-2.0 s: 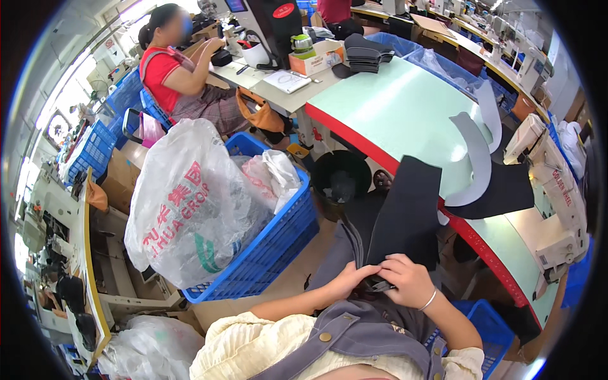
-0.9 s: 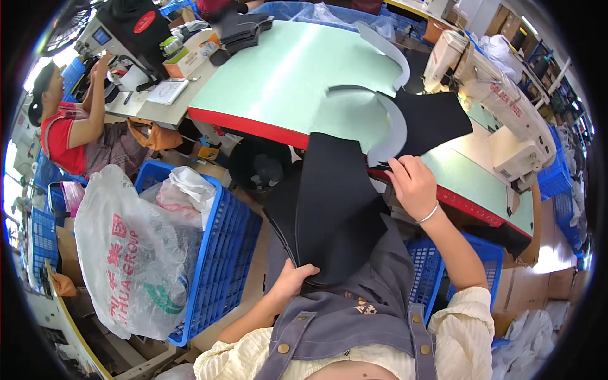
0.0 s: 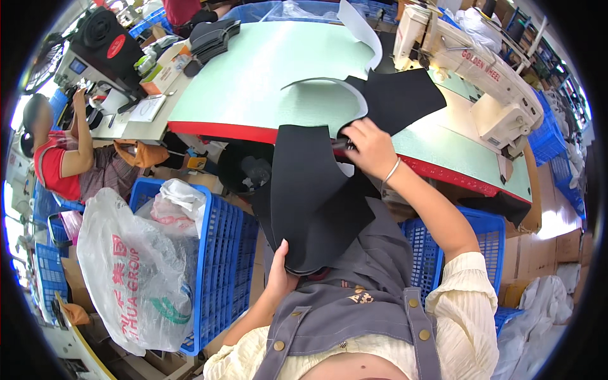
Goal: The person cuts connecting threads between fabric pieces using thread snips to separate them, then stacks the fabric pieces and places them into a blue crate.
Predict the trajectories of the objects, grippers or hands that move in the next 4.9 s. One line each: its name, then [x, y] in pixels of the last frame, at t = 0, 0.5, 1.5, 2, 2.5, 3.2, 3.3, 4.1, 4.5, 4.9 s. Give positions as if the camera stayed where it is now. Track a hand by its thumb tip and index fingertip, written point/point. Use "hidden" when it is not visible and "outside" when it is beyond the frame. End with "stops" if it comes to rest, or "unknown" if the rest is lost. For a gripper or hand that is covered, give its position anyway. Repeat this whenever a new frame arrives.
black thread snips: [342, 145] [317, 269] [299, 150] [345, 158] [292, 171] [323, 144] [319, 143] [318, 265] [313, 254] [301, 227]
stack of black fabric pieces: [312, 207] [297, 221] [311, 210] [319, 204] [313, 212] [313, 207] [314, 208] [293, 221] [303, 206] [289, 201]
black and grey fabric piece: [371, 100] [327, 188] [309, 189] [318, 187] [311, 201] hidden hidden hidden hidden hidden
black and grey fabric piece: [365, 36] [365, 36] [365, 36] [365, 36] [365, 36] [337, 89] [337, 88] [336, 185] [313, 180] [353, 203]
left hand: [287, 242]/[302, 235] [296, 233]/[315, 228] [317, 253]/[317, 239] [320, 252]/[320, 240] [319, 251]/[320, 242] [312, 255]/[311, 241] [314, 256]/[312, 241] [307, 246]/[311, 236] [294, 241]/[307, 237] [301, 252]/[304, 239]
right hand: [347, 144]/[349, 132] [331, 253]/[325, 249] [299, 161]/[297, 143] [350, 165]/[356, 155] [299, 168]/[298, 160] [335, 146]/[331, 137] [329, 144]/[324, 134] [325, 251]/[324, 249] [311, 255]/[307, 253] [341, 222]/[333, 216]

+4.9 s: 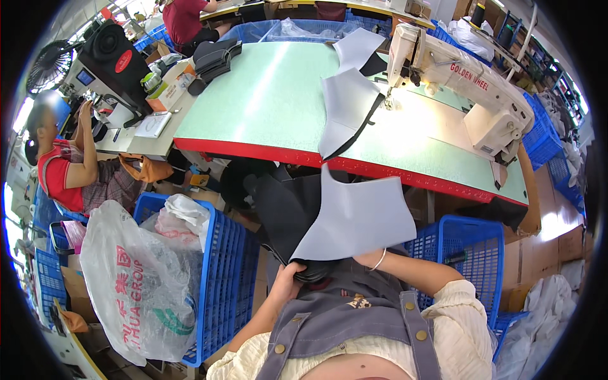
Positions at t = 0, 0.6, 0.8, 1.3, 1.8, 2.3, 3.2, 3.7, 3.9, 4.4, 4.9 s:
black thread snips: [302, 241] [288, 211] [298, 197] [323, 161] [314, 157] [317, 273] [355, 227] [332, 160] [316, 160] [311, 125] [318, 270]
stack of black fabric pieces: [290, 217] [307, 222] [304, 223] [308, 220] [308, 220] [298, 227] [312, 226] [309, 223] [308, 225] [311, 222] [301, 223]
black and grey fabric piece: [351, 217] [312, 203] hidden hidden hidden hidden hidden hidden hidden hidden hidden
black and grey fabric piece: [349, 109] [349, 109] [349, 109] [338, 111] [337, 108] [302, 200] [302, 204] hidden hidden hidden hidden
black and grey fabric piece: [359, 50] [359, 50] [359, 50] [359, 50] [359, 50] [359, 50] [359, 50] [359, 50] [336, 97] [338, 86] [286, 205]
right hand: [340, 235]/[333, 229] [298, 214]/[293, 200] [322, 201]/[317, 189] [331, 167]/[330, 155] [317, 161]/[317, 149] [323, 257]/[316, 255] [350, 231]/[355, 230] [343, 163]/[341, 151] [329, 163]/[325, 155] [316, 131]/[312, 126] [324, 268]/[319, 262]

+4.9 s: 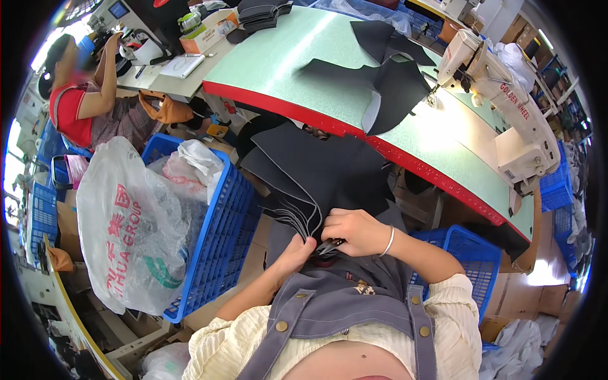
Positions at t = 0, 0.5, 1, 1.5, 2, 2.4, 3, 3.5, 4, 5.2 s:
black thread snips: [329, 247] [386, 138] [361, 135] [367, 136] [363, 135] [331, 161] [346, 254] [371, 210] [365, 134] [354, 134]
stack of black fabric pieces: [321, 195] [324, 193] [324, 193] [325, 191] [327, 188] [319, 195] [327, 206] [328, 197] stops
black and grey fabric piece: [378, 90] [378, 90] [385, 88] [381, 87] [382, 87] [362, 100] [346, 174] [338, 174] hidden hidden
black and grey fabric piece: [386, 43] [386, 43] [386, 43] [386, 43] [386, 43] [386, 43] [386, 43] [386, 43] [373, 89] [372, 88]
left hand: [314, 235]/[322, 230] [316, 236]/[313, 231] [320, 237]/[317, 232] [319, 238]/[320, 230] [319, 236]/[315, 231] [323, 228]/[326, 220] [320, 224]/[327, 224] [319, 224]/[316, 222] [310, 240]/[310, 233] [314, 238]/[316, 232]
right hand: [335, 247]/[332, 239] [382, 148]/[388, 136] [368, 142]/[370, 133] [374, 142]/[378, 135] [365, 139]/[370, 130] [344, 161]/[342, 158] [349, 249]/[330, 238] [362, 217]/[353, 207] [379, 135]/[373, 125] [364, 141]/[363, 134]

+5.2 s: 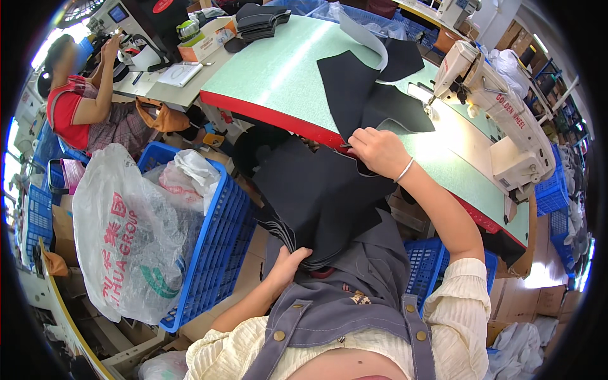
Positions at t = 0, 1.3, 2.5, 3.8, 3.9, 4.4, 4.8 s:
black thread snips: [348, 146] [325, 243] [356, 146] [373, 97] [367, 128] [331, 250] [311, 228]
stack of black fabric pieces: [321, 204] [314, 208] [321, 200] [324, 197] [316, 196] [305, 195] [305, 199]
black and grey fabric piece: [366, 100] [326, 190] hidden hidden hidden hidden hidden
black and grey fabric piece: [388, 53] [388, 53] [395, 96] [412, 90] [376, 69] [342, 174] [342, 172]
left hand: [309, 249]/[310, 243] [311, 244]/[315, 241] [308, 246]/[304, 241] [317, 243]/[317, 234] [317, 239]/[317, 234] [315, 238]/[321, 235] [319, 243]/[320, 235]
right hand: [357, 153]/[357, 146] [320, 248]/[319, 242] [367, 155]/[364, 143] [366, 111]/[365, 108] [344, 132]/[343, 127] [333, 249]/[324, 245] [327, 230]/[324, 226]

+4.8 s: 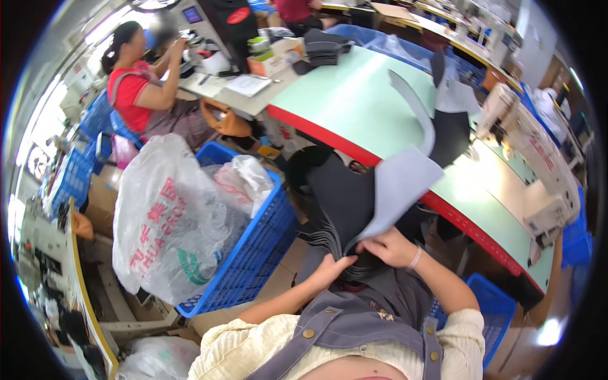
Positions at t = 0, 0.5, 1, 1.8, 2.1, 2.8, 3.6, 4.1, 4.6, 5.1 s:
black thread snips: [348, 245] [331, 220] [410, 178] [398, 170] [396, 167] [401, 149] [365, 208] [340, 244] [349, 216] [400, 176]
stack of black fabric pieces: [347, 218] [360, 221] [360, 221] [360, 221] [358, 220] [360, 221] [346, 233] [355, 226] stops
black and grey fabric piece: [437, 128] [437, 128] [437, 128] [437, 127] [433, 123] [440, 120] [378, 203] [368, 202] [372, 197] hidden
left hand: [353, 260]/[354, 255] [343, 246]/[344, 249] [341, 257]/[337, 255] [342, 257]/[338, 257] [342, 257]/[339, 256] [348, 256]/[343, 254] [352, 259]/[351, 248] [347, 262]/[348, 250] [343, 258]/[343, 250] [334, 264]/[339, 254]
right hand: [364, 248]/[361, 243] [333, 223]/[330, 216] [415, 183]/[412, 171] [403, 175]/[401, 162] [400, 176]/[403, 165] [401, 151]/[401, 142] [360, 248]/[351, 244] [340, 246]/[334, 239] [352, 221]/[354, 206] [407, 183]/[410, 175]

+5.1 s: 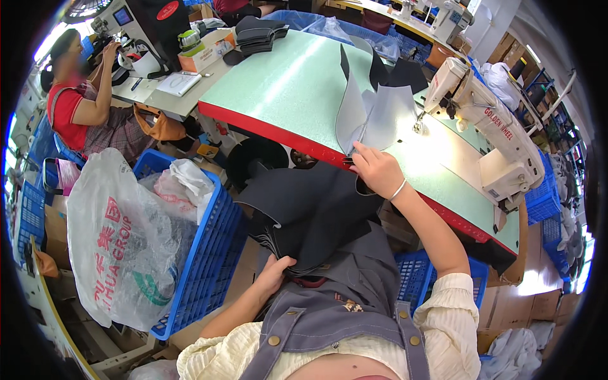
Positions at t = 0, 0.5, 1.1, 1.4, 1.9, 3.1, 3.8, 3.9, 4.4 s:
black thread snips: [350, 161] [350, 146] [353, 139] [355, 144] [351, 145] hidden hidden hidden [368, 156]
stack of black fabric pieces: [306, 218] [304, 218] [265, 37] outside [258, 57] [268, 61] stops
black and grey fabric piece: [372, 114] [371, 115] [384, 105] [385, 109] [384, 107] [350, 189] [337, 228] [337, 229] [343, 234]
black and grey fabric piece: [397, 72] [397, 72] [397, 72] [397, 72] [397, 72] [397, 72] [376, 127] [375, 127] [379, 119]
left hand: [292, 259]/[295, 248] [289, 258]/[291, 246] outside/[231, 1] outside [222, 82]/[212, 83] [310, 231]/[322, 228] [307, 267]/[310, 264] [307, 268]/[311, 264] [314, 264]/[320, 253]
right hand: [357, 168]/[360, 159] [349, 151]/[345, 136] [358, 145]/[355, 135] [359, 149]/[355, 139] [359, 151]/[357, 140] [324, 259]/[324, 254] [373, 176]/[372, 170] [369, 176]/[369, 171] [371, 159]/[368, 150]

